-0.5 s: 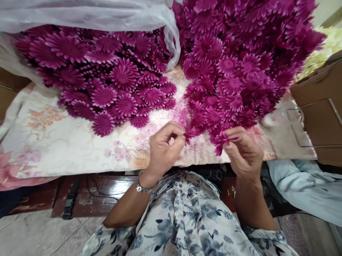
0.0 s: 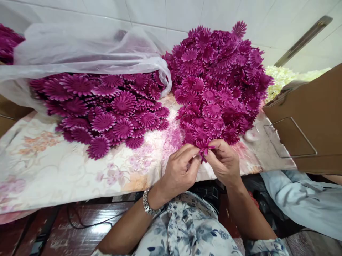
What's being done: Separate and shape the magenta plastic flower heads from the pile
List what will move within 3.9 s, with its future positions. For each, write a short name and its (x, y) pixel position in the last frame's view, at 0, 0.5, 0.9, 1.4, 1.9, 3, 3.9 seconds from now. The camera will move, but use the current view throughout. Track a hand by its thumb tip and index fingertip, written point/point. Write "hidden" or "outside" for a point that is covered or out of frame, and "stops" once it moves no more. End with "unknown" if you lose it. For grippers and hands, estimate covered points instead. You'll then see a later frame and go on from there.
magenta plastic flower head: (204, 148) (247, 102) hidden hidden hidden hidden hidden
left hand: (198, 157)/(205, 156) (155, 145)/(161, 142) (126, 145)/(135, 138) (132, 151)/(142, 146) (132, 151)/(142, 146) (138, 145)/(140, 133) (129, 141)/(124, 126)
right hand: (205, 152)/(205, 152) (238, 96)/(233, 88) (155, 120)/(157, 121) (89, 101)/(68, 78) (117, 114)/(111, 117) (123, 126)/(123, 123) (145, 114)/(146, 113)

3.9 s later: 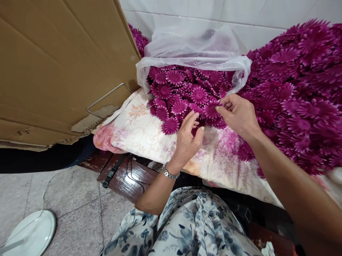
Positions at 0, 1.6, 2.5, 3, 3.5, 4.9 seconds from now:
stack of magenta plastic flower heads: (212, 110) (246, 157) (246, 161) (244, 155) (233, 157) (224, 148)
left hand: (201, 127)/(200, 114) (241, 138)/(261, 155) (238, 143)/(262, 153) (234, 144)/(255, 146) (230, 144)/(244, 145) (226, 130)/(236, 134)
right hand: (219, 108)/(220, 107) outside/(340, 174) outside (232, 178)/(233, 158) (235, 182)/(237, 158) (249, 169)/(242, 157)

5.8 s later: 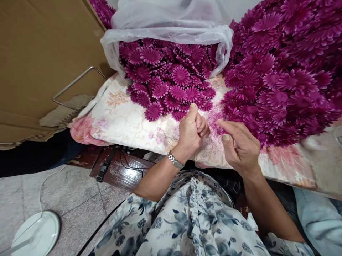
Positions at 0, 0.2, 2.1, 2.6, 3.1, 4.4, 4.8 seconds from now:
left hand: (191, 99)/(195, 127) (212, 105)/(217, 98) unknown
right hand: (223, 137)/(215, 123) (229, 106)/(218, 90) (218, 114)/(211, 83) (218, 130)/(215, 89) (212, 127)/(206, 98) (198, 127)/(193, 94) (182, 147)/(187, 96)

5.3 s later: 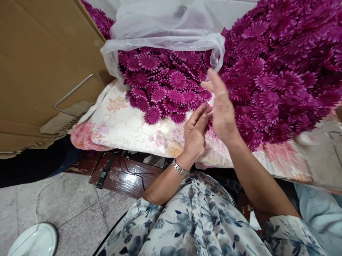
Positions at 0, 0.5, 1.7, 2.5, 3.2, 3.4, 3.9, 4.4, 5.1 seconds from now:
stack of magenta plastic flower heads: hidden hidden hidden hidden hidden (202, 130) (209, 126) (218, 128) (214, 130)
left hand: (207, 113)/(208, 105) (193, 116)/(202, 105) (197, 110)/(212, 105) (204, 112)/(222, 108) (205, 116)/(216, 116) (204, 115)/(207, 118) (214, 130)/(210, 120) (210, 125)/(214, 120) (219, 131)/(214, 118)
right hand: (220, 102)/(206, 73) (202, 117)/(199, 82) (203, 124)/(193, 94) (203, 121)/(198, 90) (207, 119)/(197, 96) (224, 118)/(210, 103) (214, 130)/(214, 115) (224, 137)/(221, 125) (267, 151)/(267, 141)

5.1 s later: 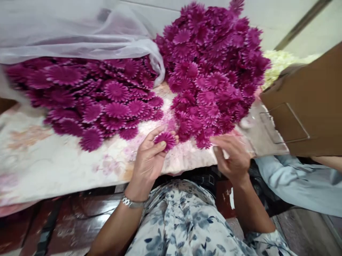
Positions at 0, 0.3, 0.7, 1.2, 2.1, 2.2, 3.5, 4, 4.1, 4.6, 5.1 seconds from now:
stack of magenta plastic flower heads: (165, 141) (170, 138) (176, 138) (178, 141) (167, 145) (171, 145) (170, 153) (166, 159) (166, 160) (169, 161) (163, 161)
magenta plastic flower head: hidden hidden hidden hidden hidden hidden hidden (175, 143) (178, 144) (182, 146) (201, 142)
left hand: (170, 141)/(164, 127) (174, 138)/(168, 124) (176, 138)/(175, 128) (171, 135)/(177, 129) (164, 141)/(165, 134) (165, 142)/(168, 133) (177, 154)/(174, 140) (175, 149)/(172, 151) (175, 150)/(173, 151) (179, 152)/(178, 152) (169, 150)/(168, 153)
right hand: (216, 148)/(212, 141) (257, 124)/(260, 116) (244, 128)/(245, 125) (224, 147)/(218, 137) (180, 159)/(171, 149) (174, 153)/(174, 135) (178, 146)/(175, 145) (180, 148)/(179, 136) (176, 151)/(183, 129) (183, 147)/(183, 150) (204, 142)/(201, 136)

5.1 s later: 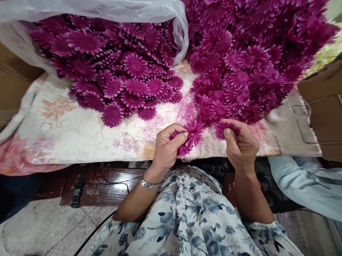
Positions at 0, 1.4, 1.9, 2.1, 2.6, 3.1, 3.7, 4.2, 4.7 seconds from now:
stack of magenta plastic flower heads: (182, 144) (195, 144) (198, 144) (199, 138) (196, 133) (196, 133) (198, 137) (197, 135) (200, 136)
magenta plastic flower head: (194, 132) (208, 132) (252, 115) hidden hidden hidden hidden hidden hidden
left hand: (189, 133)/(187, 137) (204, 133)/(201, 135) (206, 130)/(206, 129) (201, 137)/(201, 123) (204, 141)/(204, 125) (202, 140)/(206, 129) (200, 133)/(200, 125) (207, 138)/(205, 125) (208, 140)/(206, 124)
right hand: (229, 129)/(225, 122) (252, 116)/(262, 102) (242, 121)/(248, 103) (254, 109)/(284, 84) (200, 136)/(201, 132) (199, 136)/(200, 136) (263, 103)/(269, 86) (203, 135)/(201, 137) (207, 135)/(205, 136)

